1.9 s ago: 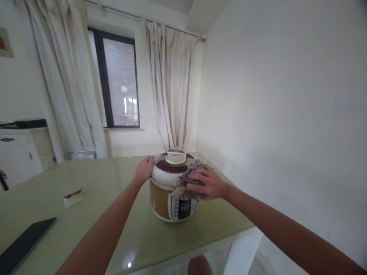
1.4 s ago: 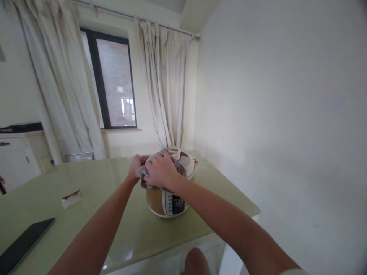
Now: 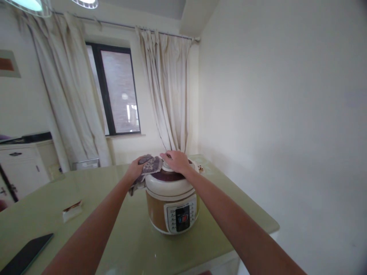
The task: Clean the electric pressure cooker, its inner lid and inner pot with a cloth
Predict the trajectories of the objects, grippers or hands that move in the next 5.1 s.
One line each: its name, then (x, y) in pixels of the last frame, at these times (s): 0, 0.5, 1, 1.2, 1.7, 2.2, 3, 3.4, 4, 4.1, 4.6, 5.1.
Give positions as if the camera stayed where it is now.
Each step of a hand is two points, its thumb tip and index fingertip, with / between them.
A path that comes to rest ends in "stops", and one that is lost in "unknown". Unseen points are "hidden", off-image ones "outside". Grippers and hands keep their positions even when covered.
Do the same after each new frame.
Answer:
grey patterned cloth: (146, 170) (140, 193) (143, 181) (144, 178) (167, 181) (173, 210) hidden hidden (180, 233) (177, 232) (170, 216) (152, 177)
left hand: (149, 164)/(148, 159) (141, 190)/(139, 176) unknown
right hand: (159, 155)/(164, 158) (161, 155)/(164, 157) (160, 157)/(165, 157) (161, 154)/(165, 157) (166, 151)/(166, 156) (165, 156)/(164, 156) (165, 157)/(164, 157) (165, 156)/(164, 157) (166, 157)/(164, 156) (166, 157)/(164, 156) (166, 154)/(165, 153) (165, 150)/(166, 153)

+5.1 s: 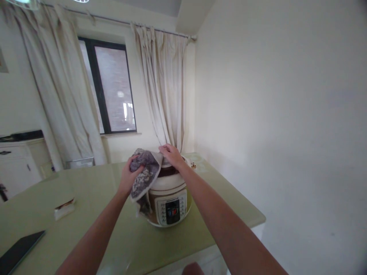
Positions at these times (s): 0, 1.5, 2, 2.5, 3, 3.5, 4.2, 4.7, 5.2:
grey patterned cloth: (146, 174) (145, 175) (138, 190) (135, 185) (139, 142) (156, 163) (152, 164) (152, 160) (152, 159)
left hand: (144, 165)/(141, 158) (143, 160)/(142, 156) (135, 181)/(134, 172) (132, 196)/(135, 174) (141, 150)/(138, 140) (162, 166)/(155, 156) (153, 164)/(152, 163) (154, 160)/(152, 158) (154, 158)/(151, 158)

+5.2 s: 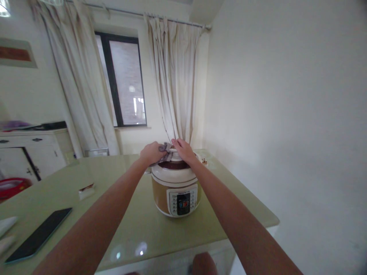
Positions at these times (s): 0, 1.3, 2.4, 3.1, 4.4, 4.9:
grey patterned cloth: (164, 152) (162, 155) (155, 158) (189, 186) (159, 157) (156, 161)
left hand: (165, 152)/(163, 152) (166, 152)/(165, 151) (156, 153)/(155, 155) (195, 199)/(205, 194) (159, 154)/(159, 152) (157, 156)/(157, 157)

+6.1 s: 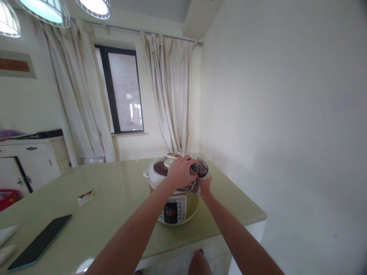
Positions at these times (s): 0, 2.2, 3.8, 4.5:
grey patterned cloth: (196, 173) (192, 190) (161, 167) (151, 185)
gold and white electric pressure cooker: (173, 191) hidden (180, 186) (181, 184)
left hand: (195, 175)/(197, 167) (194, 205)/(195, 200) (164, 167)/(161, 165) (157, 193)/(156, 191)

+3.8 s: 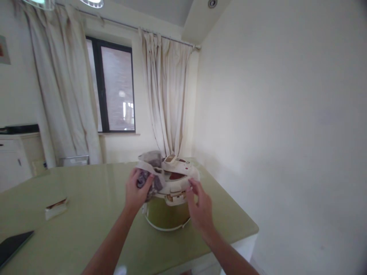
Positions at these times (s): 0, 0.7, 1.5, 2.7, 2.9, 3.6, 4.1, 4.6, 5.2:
grey patterned cloth: (149, 174) (137, 193) (174, 200) (167, 178) (173, 178) (178, 202) (150, 197) (180, 202) (189, 197)
gold and white electric pressure cooker: (170, 195) (170, 192) (156, 194) stops
left hand: (152, 174)/(149, 172) (144, 202)/(143, 200) (169, 228)/(162, 184) (184, 151)/(181, 162) (182, 155)/(182, 161) (164, 157)/(166, 160) stops
right hand: (188, 188)/(187, 180) (193, 169)/(191, 165) (147, 238)/(162, 207) (157, 187)/(157, 174) (175, 187)/(175, 175) (183, 199)/(187, 191) (137, 213)/(132, 200) (188, 194)/(186, 184) (186, 183)/(183, 178)

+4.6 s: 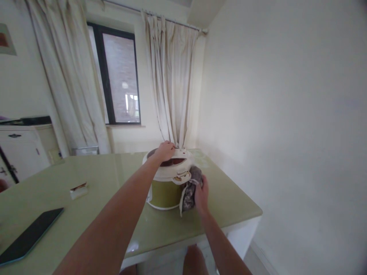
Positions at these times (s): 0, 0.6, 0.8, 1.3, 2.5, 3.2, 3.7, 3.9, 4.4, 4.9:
grey patterned cloth: (191, 188) (200, 184) (195, 189) (187, 174) (168, 186) (187, 147) (196, 160) (203, 174) (182, 158) (197, 161)
right hand: (198, 182)/(196, 172) (196, 171)/(193, 167) (190, 178)/(191, 169) (180, 180)/(177, 168) (164, 199)/(162, 184) (177, 145)/(180, 137) (191, 150)/(192, 155) (195, 162)/(198, 163) (176, 147)/(182, 146) (195, 152)/(197, 155)

